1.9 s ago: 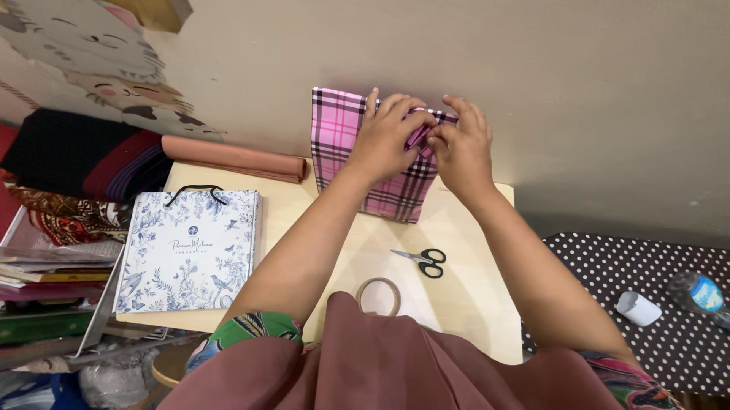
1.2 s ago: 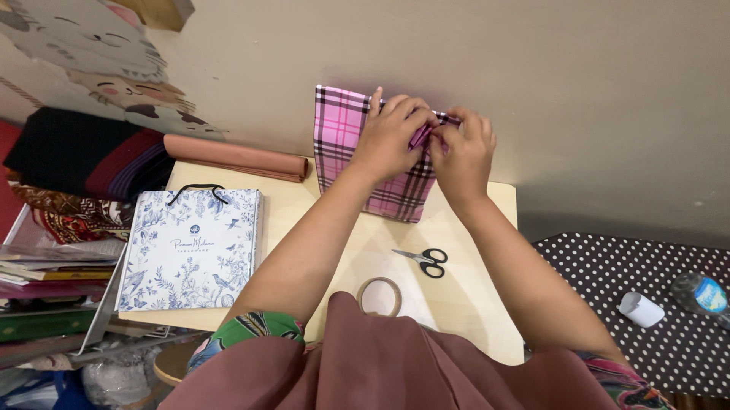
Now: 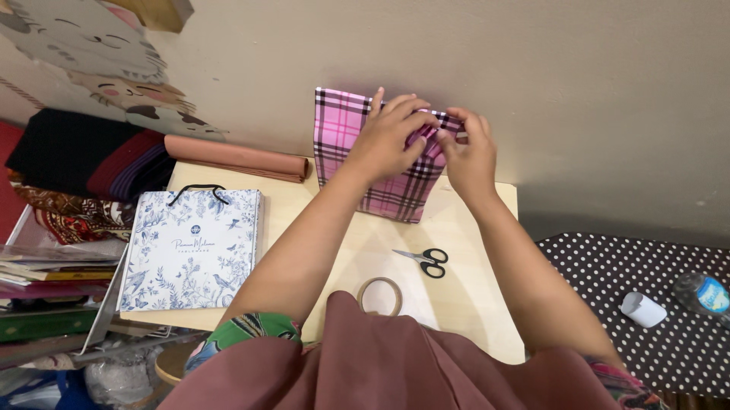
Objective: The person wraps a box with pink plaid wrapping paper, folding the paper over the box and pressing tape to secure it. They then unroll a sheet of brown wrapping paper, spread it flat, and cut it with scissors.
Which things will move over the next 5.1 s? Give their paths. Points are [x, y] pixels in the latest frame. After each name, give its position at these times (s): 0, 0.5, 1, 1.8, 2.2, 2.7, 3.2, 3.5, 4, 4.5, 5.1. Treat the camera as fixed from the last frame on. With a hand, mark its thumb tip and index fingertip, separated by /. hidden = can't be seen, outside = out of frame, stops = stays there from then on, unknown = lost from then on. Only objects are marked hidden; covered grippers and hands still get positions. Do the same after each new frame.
black-handled scissors: [424, 261] [424, 261] [424, 261] [424, 261] [424, 261] [424, 261] [424, 261] [424, 261] [427, 252] [431, 245] [422, 254]
roll of clear tape: [380, 297] [380, 297] [380, 297] [380, 297] [391, 264] [403, 243] [394, 254] [389, 275] [419, 289] [399, 283] [402, 290]
left hand: [422, 141]/[432, 125] [426, 150]/[436, 128] [426, 152]/[435, 128] [372, 252]/[367, 240] [353, 246]/[356, 244] [387, 248]/[389, 219] [387, 241]/[385, 235] [386, 248]/[383, 247] [406, 258]/[404, 254] [396, 253]/[393, 249] [401, 260]/[398, 254]
right hand: [442, 133]/[450, 111] [435, 147]/[451, 112] [435, 151]/[449, 116] [403, 266]/[408, 257] [402, 249]/[403, 242] [415, 225]/[415, 215] [404, 255]/[402, 246] [401, 282]/[397, 286] [433, 262]/[442, 258] [412, 262]/[417, 245] [410, 272]/[413, 260]

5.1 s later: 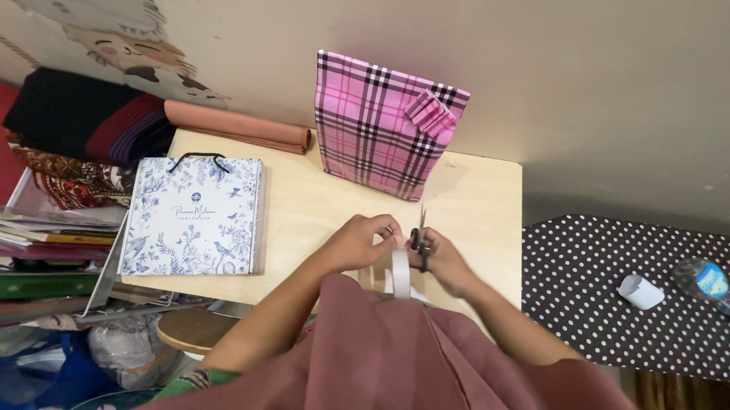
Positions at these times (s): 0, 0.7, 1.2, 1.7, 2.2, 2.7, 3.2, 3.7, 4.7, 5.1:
black-handled scissors: [421, 237] [440, 250] [433, 250] [434, 248] [444, 234] [437, 239] stops
roll of clear tape: [399, 273] [400, 281] [400, 281] [400, 281] [399, 280] [398, 277] [412, 250] stops
left hand: [399, 243]/[397, 237] [405, 263]/[398, 245] [405, 263]/[396, 244] [406, 263]/[397, 228] [402, 261]/[398, 222] [401, 250]/[396, 219] [399, 208]/[398, 183] [408, 215]/[409, 188] [423, 119]/[420, 111] [421, 126]/[426, 120]
right hand: [408, 256]/[411, 245] [446, 269]/[448, 256] [438, 269]/[445, 255] [440, 267]/[457, 256] [447, 246]/[460, 236] [416, 290]/[395, 267] [425, 239]/[425, 239] [416, 188]/[418, 177] [443, 107]/[475, 67] [442, 115]/[474, 67]

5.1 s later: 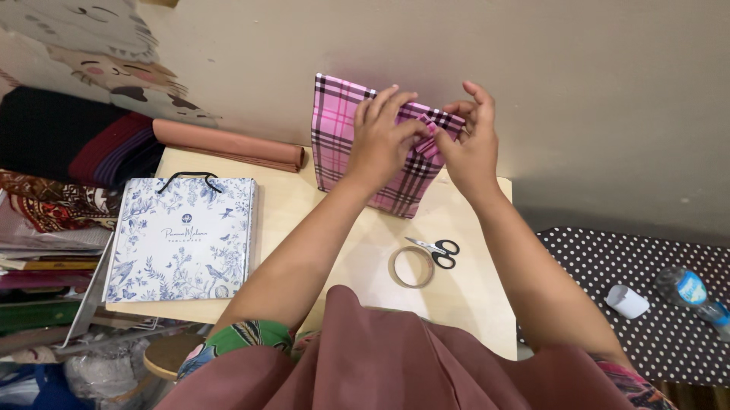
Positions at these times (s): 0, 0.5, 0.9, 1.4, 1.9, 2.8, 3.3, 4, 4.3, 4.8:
pink plaid wrapped box: [379, 146] [381, 144] [380, 142] [379, 140] [378, 141] [378, 140] [379, 141] [385, 143] [387, 143] [398, 147]
left hand: [418, 139]/[423, 133] [423, 141]/[422, 136] [425, 142]/[425, 139] [426, 145]/[423, 137] [427, 144]/[422, 136] [426, 143]/[422, 137] [424, 139]/[421, 134] [430, 143]/[422, 133] [425, 142]/[423, 135] [425, 142]/[421, 114]
right hand: [438, 128]/[467, 83] [446, 121]/[446, 116] [442, 130]/[443, 131] [437, 133]/[442, 129] [436, 130]/[441, 128] [435, 131]/[442, 130] [437, 128]/[461, 107] [448, 143]/[464, 114] [439, 146]/[462, 115] [431, 164]/[468, 112]

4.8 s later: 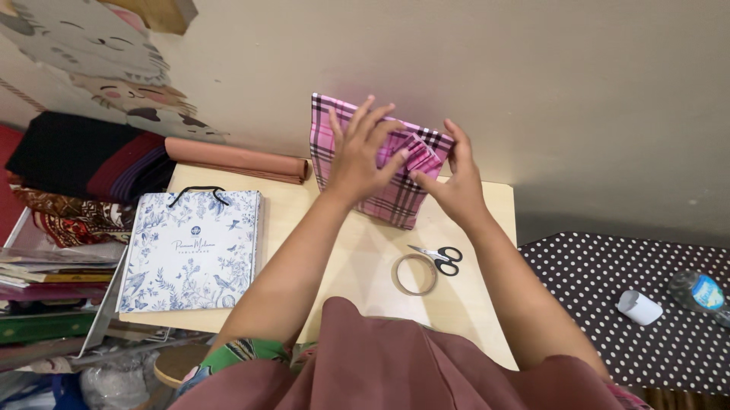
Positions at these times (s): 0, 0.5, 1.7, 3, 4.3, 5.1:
pink plaid wrapped box: [378, 159] [373, 165] [398, 172] [425, 167] [439, 163] [438, 174]
roll of clear tape: [414, 274] [414, 274] [414, 274] [414, 274] [414, 274] [373, 278]
left hand: [406, 154]/[401, 127] [321, 156]/[310, 144] [346, 196]/[343, 198] [374, 185]/[360, 174] [399, 208]/[412, 180] [379, 219]/[394, 184]
right hand: [414, 174]/[447, 123] [406, 209]/[438, 184] [441, 203]/[440, 199] [454, 198]/[478, 184] [461, 229]/[464, 201] [392, 306]/[387, 289]

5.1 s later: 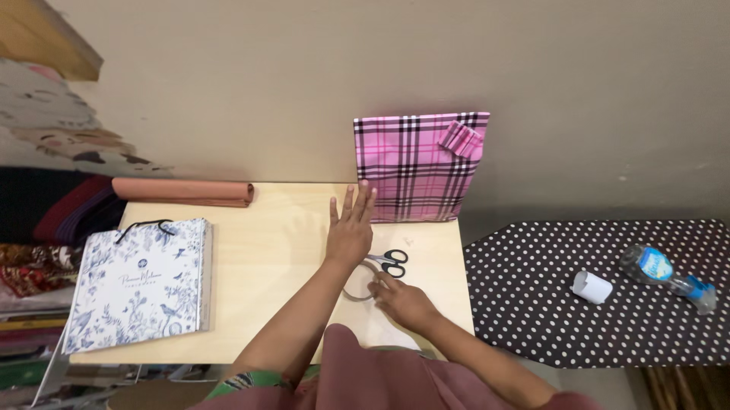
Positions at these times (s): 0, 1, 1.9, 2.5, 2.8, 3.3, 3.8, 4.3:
black-handled scissors: [387, 261] [397, 263] [399, 259] stops
roll of clear tape: [360, 280] [429, 243] [437, 240] stops
brown wrapping paper: [184, 191] [184, 191] [190, 198] [176, 220] [189, 219] [152, 242] [154, 258] [199, 262]
left hand: [361, 224]/[371, 189] [398, 282]/[394, 248] [235, 297]/[200, 277] [211, 301]/[176, 277] [215, 298]/[180, 276] [213, 254]/[222, 247] [204, 267]/[203, 257] [218, 269]/[208, 246]
right hand: [381, 305]/[375, 290] [414, 270]/[416, 254] [259, 222]/[252, 192] [244, 240]/[255, 232] [262, 250]/[264, 243] [240, 262]/[244, 255] [227, 292]/[222, 251] [266, 270]/[260, 264]

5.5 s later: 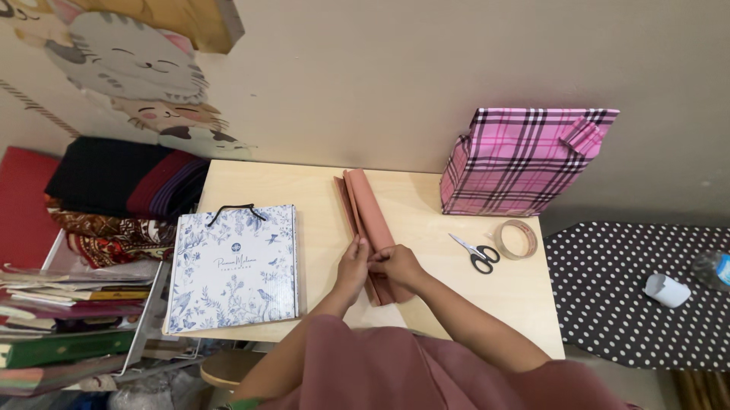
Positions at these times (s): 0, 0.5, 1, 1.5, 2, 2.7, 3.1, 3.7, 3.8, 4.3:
brown wrapping paper: [371, 236] [371, 234] [366, 234] [354, 234] [313, 243] [313, 243] [312, 244] [330, 226] [329, 220] [343, 219]
left hand: [363, 241]/[358, 236] [351, 255]/[349, 234] [302, 252]/[301, 242] [278, 248]/[276, 251] [131, 275]/[97, 267] [380, 300]/[351, 232] [368, 285]/[349, 240] [258, 234]/[271, 248] [232, 228]/[249, 247] [291, 232]/[287, 203]
right hand: [372, 267]/[372, 266] [393, 238]/[390, 237] [441, 232]/[438, 236] [437, 221]/[434, 221] [437, 222]/[440, 230] [384, 225]/[375, 227] [380, 223]/[375, 228] [406, 202]/[407, 211] [423, 201]/[426, 208] [420, 188]/[417, 192]

